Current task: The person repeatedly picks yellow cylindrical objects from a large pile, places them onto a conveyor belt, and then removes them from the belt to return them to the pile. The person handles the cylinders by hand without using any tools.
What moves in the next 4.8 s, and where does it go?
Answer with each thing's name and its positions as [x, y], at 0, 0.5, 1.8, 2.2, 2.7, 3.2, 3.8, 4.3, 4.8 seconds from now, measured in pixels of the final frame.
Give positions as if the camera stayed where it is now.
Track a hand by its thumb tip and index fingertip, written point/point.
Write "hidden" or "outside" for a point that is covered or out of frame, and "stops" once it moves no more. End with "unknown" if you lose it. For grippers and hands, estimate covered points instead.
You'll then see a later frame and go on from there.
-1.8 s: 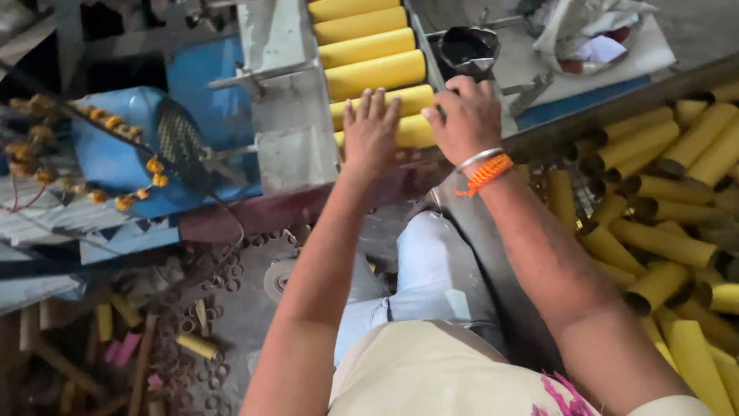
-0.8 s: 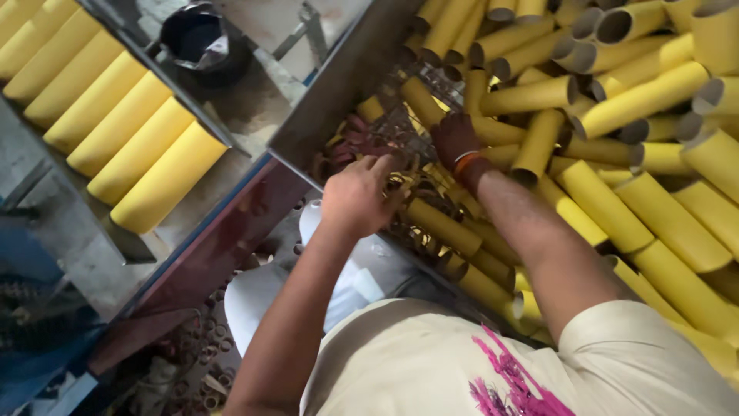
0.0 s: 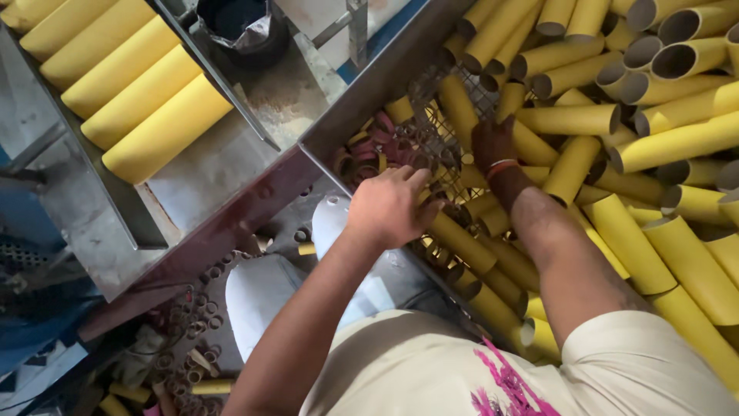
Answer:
pair of yellow cardboard tubes: [514, 129] [519, 137] [175, 135] stops
pair of yellow cardboard tubes: hidden hidden hidden hidden [467, 99] [474, 117] [476, 128] [185, 190] [138, 158]
left hand: [441, 205]/[424, 179] [443, 203]/[432, 157] [424, 178]/[399, 113] [427, 184]/[413, 147] [419, 180]/[407, 168] [421, 191]/[408, 173] [405, 192]/[384, 146] [284, 174]/[205, 106] [341, 178]/[293, 121]
right hand: [478, 135]/[481, 126] [555, 114]/[547, 110] [495, 174]/[503, 159] [478, 105]/[488, 88] [462, 130]/[464, 121] [503, 110]/[508, 103] [547, 107]/[536, 96] [271, 110]/[245, 101] [492, 162]/[490, 146]

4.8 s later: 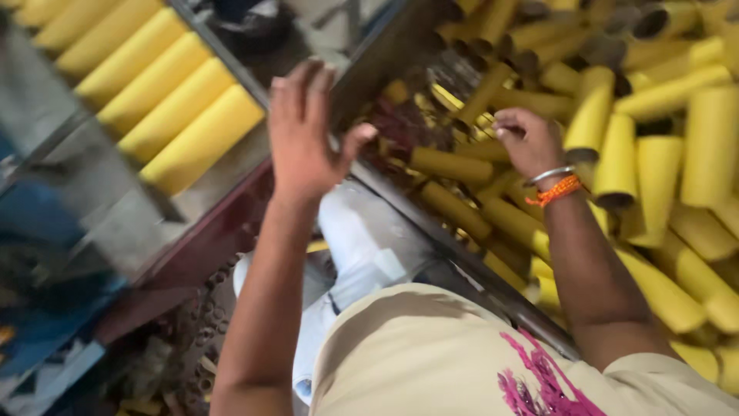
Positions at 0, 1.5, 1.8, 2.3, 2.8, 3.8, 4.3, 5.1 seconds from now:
pair of yellow cardboard tubes: hidden [554, 110] [506, 119] [223, 122] [101, 56] stops
pair of yellow cardboard tubes: hidden hidden hidden hidden hidden [431, 111] [432, 109] [218, 90]
left hand: [370, 129]/[327, 73] [432, 183]/[417, 151] [451, 162]/[428, 98] [300, 142]/[222, 45] [285, 101]/[226, 56] [423, 132]/[411, 98] [418, 130]/[415, 117] [269, 137]/[169, 70]
right hand: [495, 131]/[493, 116] [543, 134]/[544, 134] [540, 95]/[540, 78] [275, 62]/[275, 62] [447, 65]/[449, 49] [413, 154]/[407, 140] [428, 147]/[424, 144] [267, 33]/[254, 1]

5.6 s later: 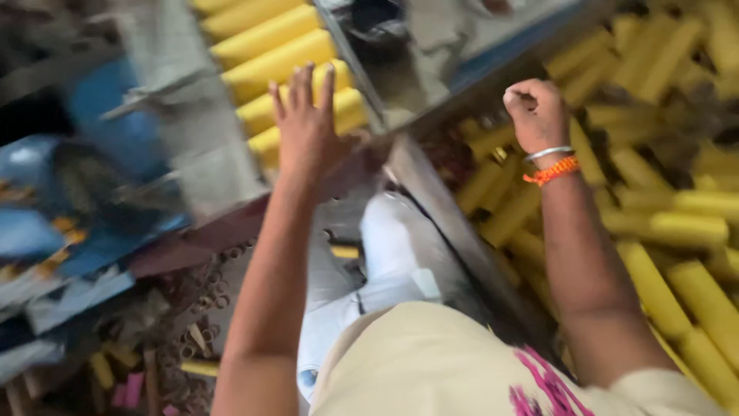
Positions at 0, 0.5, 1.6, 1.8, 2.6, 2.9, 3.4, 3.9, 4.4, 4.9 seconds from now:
pair of yellow cardboard tubes: hidden [499, 195] [442, 101] [371, 112] [257, 107] stops
pair of yellow cardboard tubes: hidden hidden hidden hidden hidden hidden [485, 140] [489, 144] [388, 133] [323, 133]
left hand: [364, 137]/[329, 68] [479, 161]/[473, 125] [342, 132]/[338, 126] [318, 141]/[286, 120] [334, 156]/[297, 96] [445, 160]/[440, 106] [461, 167]/[458, 139] [456, 156]/[441, 110] [336, 151]/[307, 108] [354, 163]/[281, 107]
right hand: [508, 98]/[510, 94] [499, 175]/[511, 157] [517, 61]/[523, 28] [447, 57]/[441, 33] [475, 112]/[477, 111] [495, 194]/[502, 171] [433, 169]/[434, 138] [533, 127]/[511, 124] [474, 96]/[468, 102] [398, 101]/[390, 89]

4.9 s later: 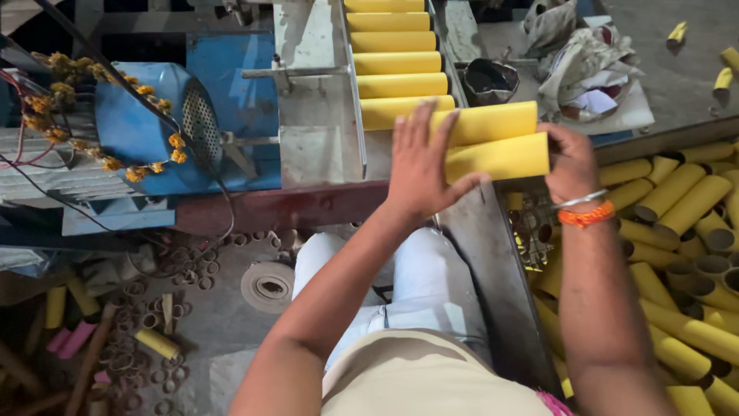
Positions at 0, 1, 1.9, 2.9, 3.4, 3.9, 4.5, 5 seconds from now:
pair of yellow cardboard tubes: [485, 141] [407, 75] stops
pair of yellow cardboard tubes: hidden hidden hidden [496, 136] [407, 128] [402, 76] stops
left hand: [484, 177]/[452, 109] [540, 233]/[562, 192] [534, 230]/[532, 208] [494, 196]/[482, 133] [429, 169]/[415, 101] [533, 194]/[540, 140] [543, 224]/[549, 197] [542, 221]/[548, 193]
right hand: [526, 145]/[525, 133] [548, 265]/[565, 266] [545, 220]/[552, 221] [542, 136]/[551, 119] [478, 130]/[475, 111] [567, 251]/[569, 243] [579, 226]/[604, 221] [596, 225]/[599, 221]

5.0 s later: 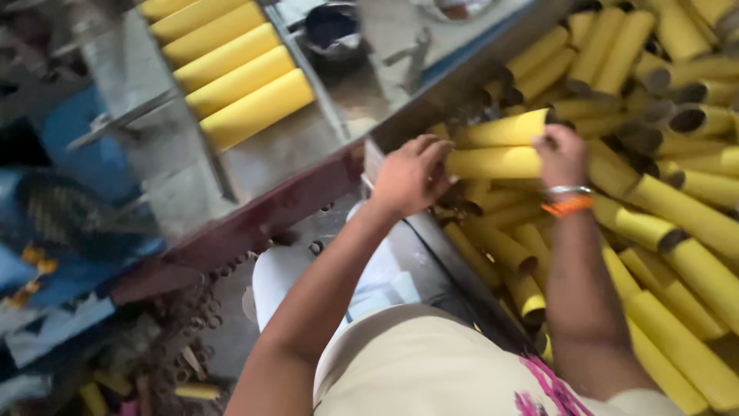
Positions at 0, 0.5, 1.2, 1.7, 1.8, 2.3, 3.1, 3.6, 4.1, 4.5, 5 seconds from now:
pair of yellow cardboard tubes: [499, 146] [404, 101] [291, 145] [234, 122] stops
pair of yellow cardboard tubes: hidden hidden hidden hidden hidden [502, 181] [508, 150] [330, 144] [276, 157] [256, 150] [231, 81]
left hand: [453, 177]/[449, 146] [287, 158]/[282, 149] [305, 183]/[266, 117] [425, 185]/[418, 132] [446, 196]/[446, 146] [445, 199]/[441, 166] [447, 195]/[444, 165] [341, 209]/[299, 165] [313, 185]/[266, 121] [309, 171]/[270, 108] [449, 188]/[448, 143]
right hand: [536, 140]/[538, 134] [454, 71]/[459, 39] [318, 105]/[318, 87] [481, 213]/[488, 200] [481, 227]/[493, 203] [497, 197]/[502, 199] [557, 150]/[563, 136] [403, 112]/[401, 95] [323, 124]/[306, 114] [436, 131]/[431, 122] [494, 233]/[501, 213]

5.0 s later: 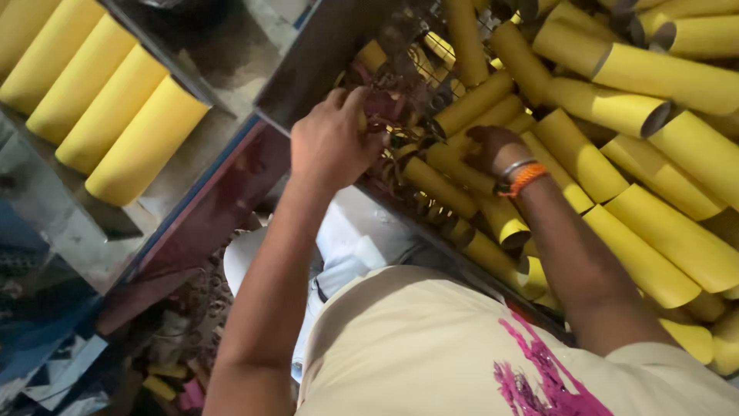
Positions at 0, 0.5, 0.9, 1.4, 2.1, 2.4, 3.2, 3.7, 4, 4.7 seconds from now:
pair of yellow cardboard tubes: hidden hidden hidden hidden [415, 103] [159, 82] [79, 123] stops
left hand: [386, 138]/[368, 86] [383, 142]/[366, 101] [389, 129]/[373, 109] [384, 117]/[371, 108] [354, 123]/[323, 58] [223, 154]/[51, 74] [242, 126]/[149, 65] [348, 170]/[337, 122] [372, 162]/[352, 119] [384, 151]/[360, 132]
right hand: [467, 159]/[472, 134] [422, 171]/[405, 148] [392, 150]/[382, 133] [416, 165]/[412, 166] [511, 32]/[505, 19] outside [428, 62]/[424, 52] [426, 152]/[428, 106] [459, 144]/[460, 137] [440, 155]/[451, 140]

